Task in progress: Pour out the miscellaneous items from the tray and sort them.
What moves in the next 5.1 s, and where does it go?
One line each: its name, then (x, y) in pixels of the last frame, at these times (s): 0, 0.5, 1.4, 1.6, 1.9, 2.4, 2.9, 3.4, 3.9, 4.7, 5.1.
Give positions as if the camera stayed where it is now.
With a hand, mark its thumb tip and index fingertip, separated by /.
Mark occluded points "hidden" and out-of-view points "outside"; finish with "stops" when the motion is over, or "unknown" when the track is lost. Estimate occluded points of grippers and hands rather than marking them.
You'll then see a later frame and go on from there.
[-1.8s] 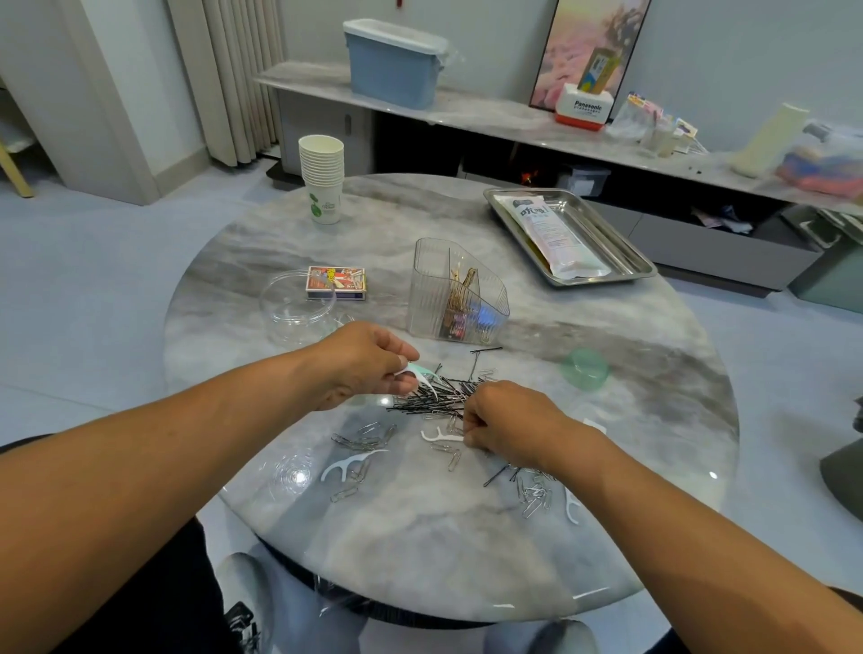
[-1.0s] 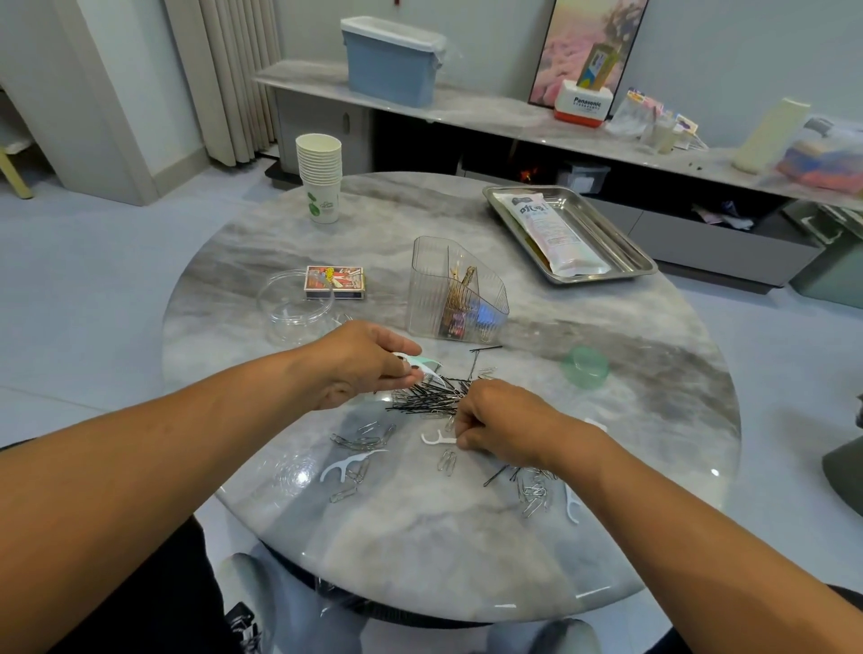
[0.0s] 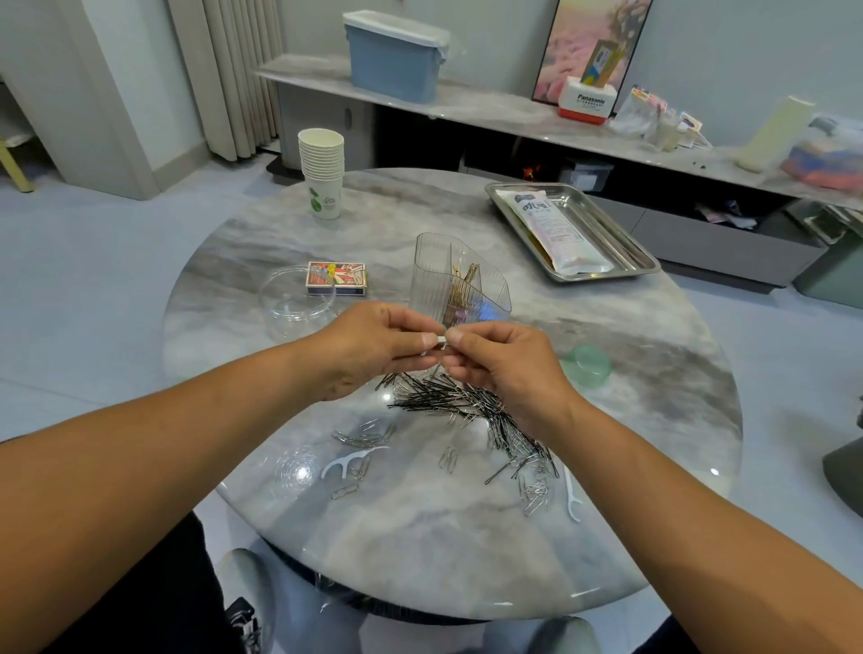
white floss pick: (441, 341) (449, 331) (426, 358) hidden hidden hidden hidden hidden hidden hidden hidden
white floss pick: (442, 342) (451, 334) (429, 359) hidden hidden hidden hidden hidden hidden hidden hidden
white floss pick: (349, 460) (349, 460) (349, 460) (349, 460) (349, 460) (348, 459) (402, 402) (420, 354) hidden hidden hidden
white floss pick: (572, 496) (572, 496) (572, 496) (572, 496) (572, 496) (572, 496) (572, 496) (572, 496) (572, 496) (596, 503) (570, 350)
green floss pick container: hidden (345, 364) (399, 383) (403, 391) (394, 357) (347, 352) (358, 348) (398, 361) (426, 377) (479, 401) (479, 401)
left hand: (430, 345)/(439, 337) (385, 357)/(366, 282) (405, 397)/(424, 357) (409, 406)/(437, 373) (404, 376)/(417, 323) (372, 367)/(356, 315) (373, 359)/(370, 285) (398, 388)/(415, 299) (440, 397)/(455, 306) (500, 420)/(502, 329) (503, 414)/(501, 327)
right hand: (450, 337)/(447, 340) (472, 337)/(472, 338) (443, 360)/(444, 357) (423, 377)/(424, 372) (450, 323)/(448, 331) (371, 461)/(367, 446) (419, 405)/(422, 408) (444, 342)/(438, 336) (428, 355)/(427, 350) (586, 473)/(590, 472) (548, 360)/(563, 336)

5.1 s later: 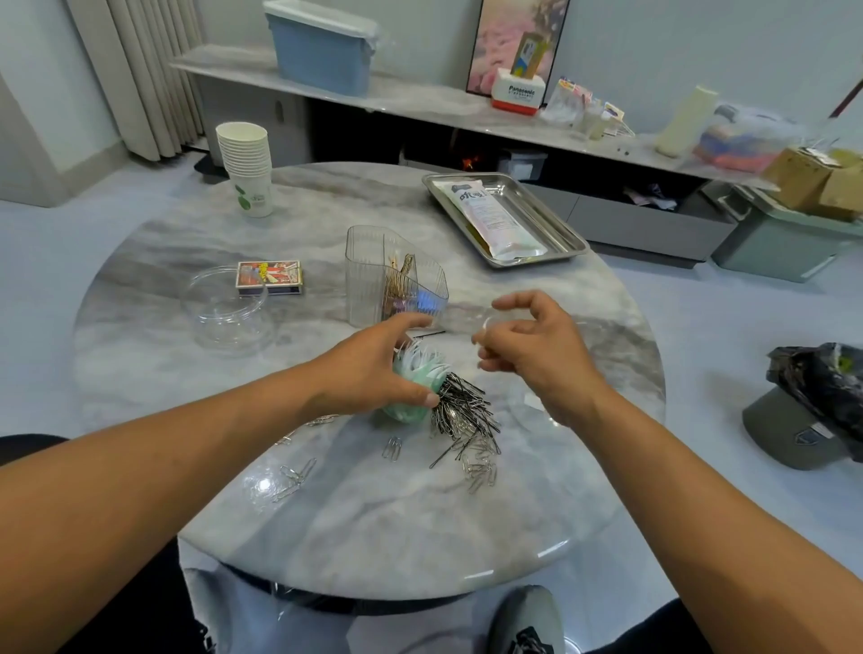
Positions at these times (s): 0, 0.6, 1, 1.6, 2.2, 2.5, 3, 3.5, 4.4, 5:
white floss pick: (485, 328) (399, 327) hidden hidden hidden hidden hidden hidden hidden hidden
green floss pick container: (415, 387) (391, 356) (347, 308) (335, 269) (358, 254) (355, 256) (351, 243) (357, 261) (334, 222) (311, 201)
green translucent lid: (523, 345) (523, 345) (492, 326) (425, 287) (407, 286) (419, 279) (411, 287) (400, 289) (412, 277) (408, 259)
left hand: (440, 398)/(435, 314) (421, 376)/(410, 284) (381, 325)/(360, 267) (390, 322)/(386, 270) (407, 335)/(415, 269) (409, 334)/(416, 275) (407, 332)/(405, 268) (412, 335)/(411, 309) (410, 272)/(400, 279) (391, 229)/(407, 273)
right hand: (479, 342)/(492, 317) (422, 336)/(406, 330) (494, 341)/(506, 304) (434, 236)/(410, 251) (404, 250)/(393, 261) (398, 257)/(399, 262) (411, 245)/(386, 267) (375, 279)/(380, 262) (428, 243)/(394, 247) (379, 268)/(394, 236)

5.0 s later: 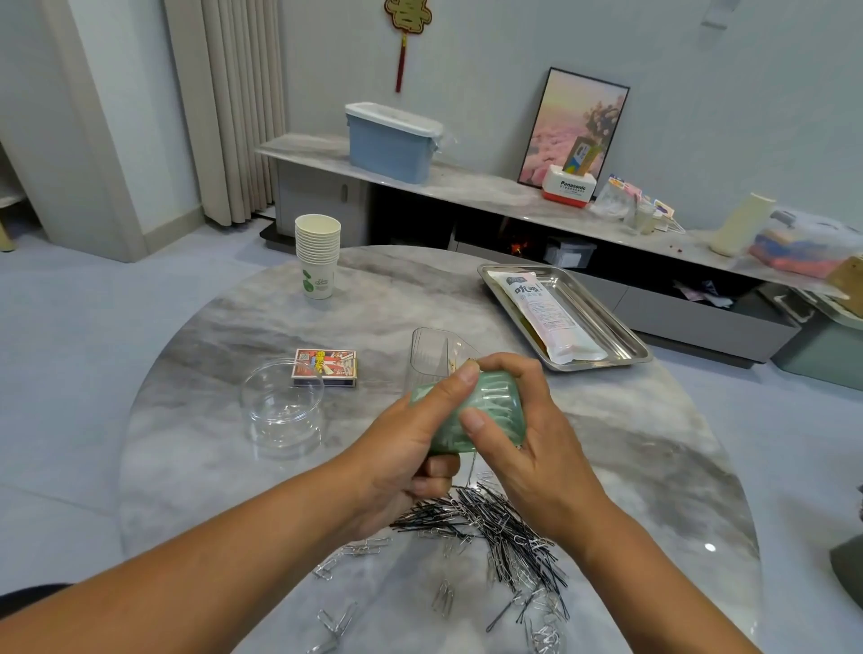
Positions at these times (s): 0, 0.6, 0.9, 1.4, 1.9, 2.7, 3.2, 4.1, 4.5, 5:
green floss pick container: (450, 417) (447, 419) (438, 426) (443, 431) (393, 445) (289, 515) stops
green translucent lid: (500, 410) (491, 411) (478, 419) (489, 409) (393, 421) (321, 452) (274, 472) stops
pile of bobby pins and paper clips: (491, 529) (491, 529) (491, 529) (491, 529) (491, 529) (462, 533) (464, 533) (476, 559) (461, 570) (463, 569)
left hand: (481, 370)/(486, 406) (475, 372)/(481, 408) (461, 377)/(465, 414) (473, 474)/(463, 397) (419, 480)/(396, 409) (356, 494)/(336, 402) (398, 550)/(390, 470) (460, 512)/(473, 472) outside/(429, 525) (413, 566)/(448, 490)
right hand: (466, 414)/(478, 369) (459, 419)/(473, 370) (454, 422)/(461, 380) (472, 381)/(472, 383) (499, 382)/(470, 368) (514, 501)/(512, 471) (507, 515)/(517, 480) (477, 480)/(460, 479) (483, 649)/(471, 497) (490, 563)/(495, 492)

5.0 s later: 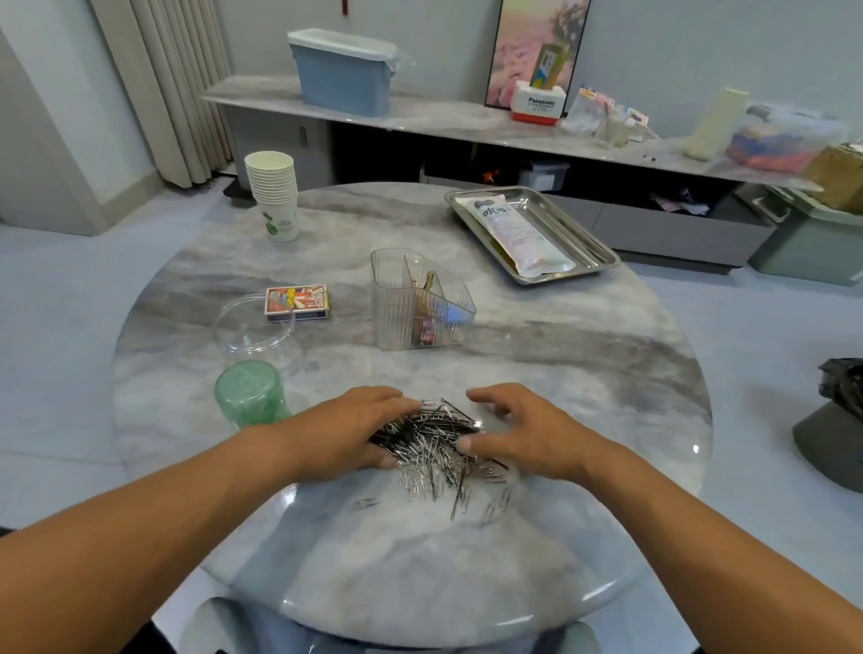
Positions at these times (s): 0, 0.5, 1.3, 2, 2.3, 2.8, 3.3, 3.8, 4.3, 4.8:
bunch of black bobby pins: hidden hidden (462, 381) (453, 376) (445, 369) (427, 366) (426, 365) (420, 374) (403, 379) (397, 385)
left hand: (395, 459)/(422, 394) (432, 418)/(432, 409) (447, 401)/(427, 364) (429, 388)/(431, 395) (456, 386)/(436, 376) (421, 344)/(449, 345) (419, 335)/(446, 339) (427, 360)/(443, 351) (390, 332)/(430, 363) (388, 336)/(425, 370)
right hand: (462, 446)/(466, 391) (464, 430)/(462, 418) (470, 403)/(479, 400) (458, 392)/(463, 391) (457, 381)/(457, 381) (437, 386)/(434, 389) (442, 386)/(441, 390) (429, 386)/(431, 389) (475, 392)/(473, 384) (492, 418)/(487, 419)

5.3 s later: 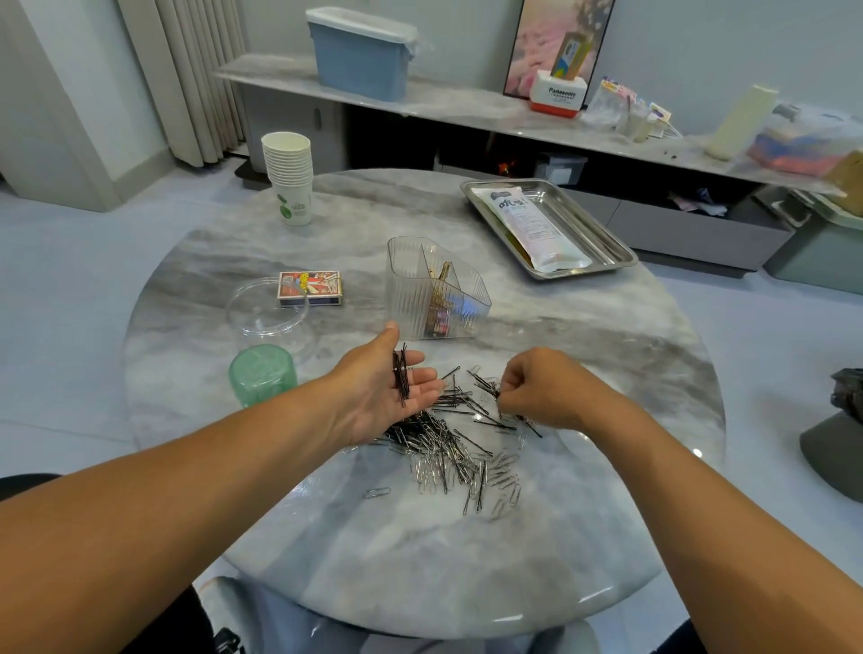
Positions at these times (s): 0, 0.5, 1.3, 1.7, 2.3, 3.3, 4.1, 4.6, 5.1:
bunch of black bobby pins: (401, 372) (423, 386) (445, 370) (448, 375) (448, 397) (384, 233) (404, 266) hidden hidden
left hand: (394, 324)/(425, 359) (426, 343)/(449, 374) (455, 388)/(463, 387) (457, 395)/(463, 395) (463, 363)/(485, 385) (399, 231)/(413, 236) (394, 230)/(395, 240) (401, 274)/(405, 275) (418, 339)/(419, 333)
right hand: (510, 403)/(513, 405) (470, 380)/(476, 381) (460, 374)/(458, 383) (474, 369)/(479, 376) (474, 346)/(449, 345) (484, 282)/(467, 294) (510, 354)/(506, 355) (535, 391)/(527, 389) (547, 391)/(535, 390)

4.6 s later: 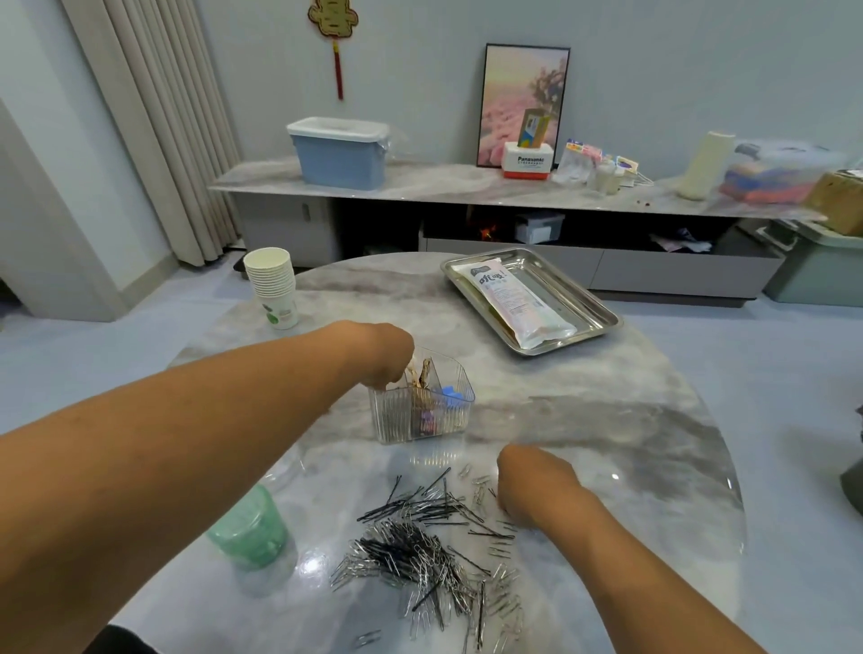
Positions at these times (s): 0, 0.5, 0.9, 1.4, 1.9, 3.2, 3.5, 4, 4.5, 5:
bunch of black bobby pins: hidden hidden hidden (428, 512) (462, 470) (416, 452) (397, 445) (373, 456) (393, 481) (395, 446)
left hand: (379, 382)/(385, 380) (398, 454)/(399, 448) (367, 511)/(369, 513) (358, 496)/(369, 500) (388, 488)/(404, 479) (435, 456)/(444, 455) (398, 436)/(413, 434) (389, 500)/(380, 484) (369, 503)/(376, 506) (408, 452)/(407, 458)
right hand: (529, 489)/(519, 490) (541, 489)/(527, 494) (487, 494)/(489, 491) (445, 518)/(451, 513) (465, 476)/(468, 481) (428, 484)/(418, 459) (441, 475)/(444, 462) (469, 506)/(464, 512) (446, 500)/(446, 498) (453, 473)/(452, 465)

